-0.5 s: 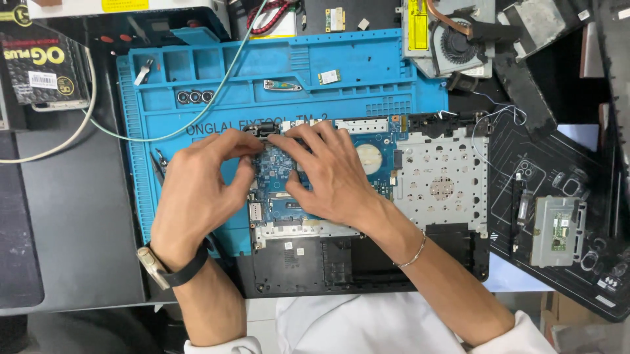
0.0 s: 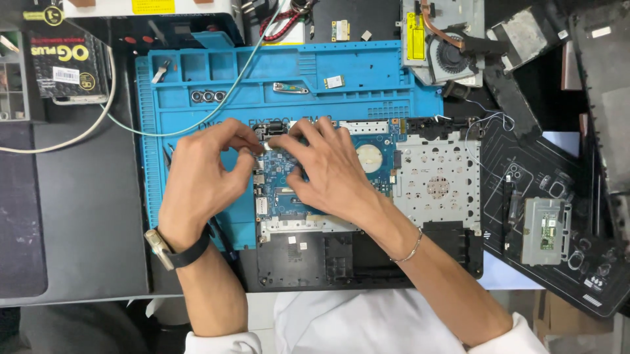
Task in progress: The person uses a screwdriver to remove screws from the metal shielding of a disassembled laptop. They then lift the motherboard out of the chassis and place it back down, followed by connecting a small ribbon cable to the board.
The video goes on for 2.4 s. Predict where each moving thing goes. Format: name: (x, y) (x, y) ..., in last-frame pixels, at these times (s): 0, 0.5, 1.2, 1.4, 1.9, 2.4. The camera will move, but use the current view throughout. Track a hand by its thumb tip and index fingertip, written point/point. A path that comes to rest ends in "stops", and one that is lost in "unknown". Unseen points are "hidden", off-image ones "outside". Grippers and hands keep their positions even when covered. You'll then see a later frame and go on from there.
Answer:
small black cable with connector: (266, 145) (268, 140) (270, 142) (273, 142) (273, 139) (277, 138)
left hand: (246, 151)/(254, 140) (242, 147)/(248, 136) (254, 154)/(259, 141) (254, 154)/(259, 143) (256, 161)/(265, 143) (270, 158)/(265, 145)
right hand: (298, 175)/(273, 144) (281, 144)/(280, 139) (279, 140)/(276, 136) (279, 139)/(277, 131) (279, 138)/(277, 125) (280, 136)/(275, 123)

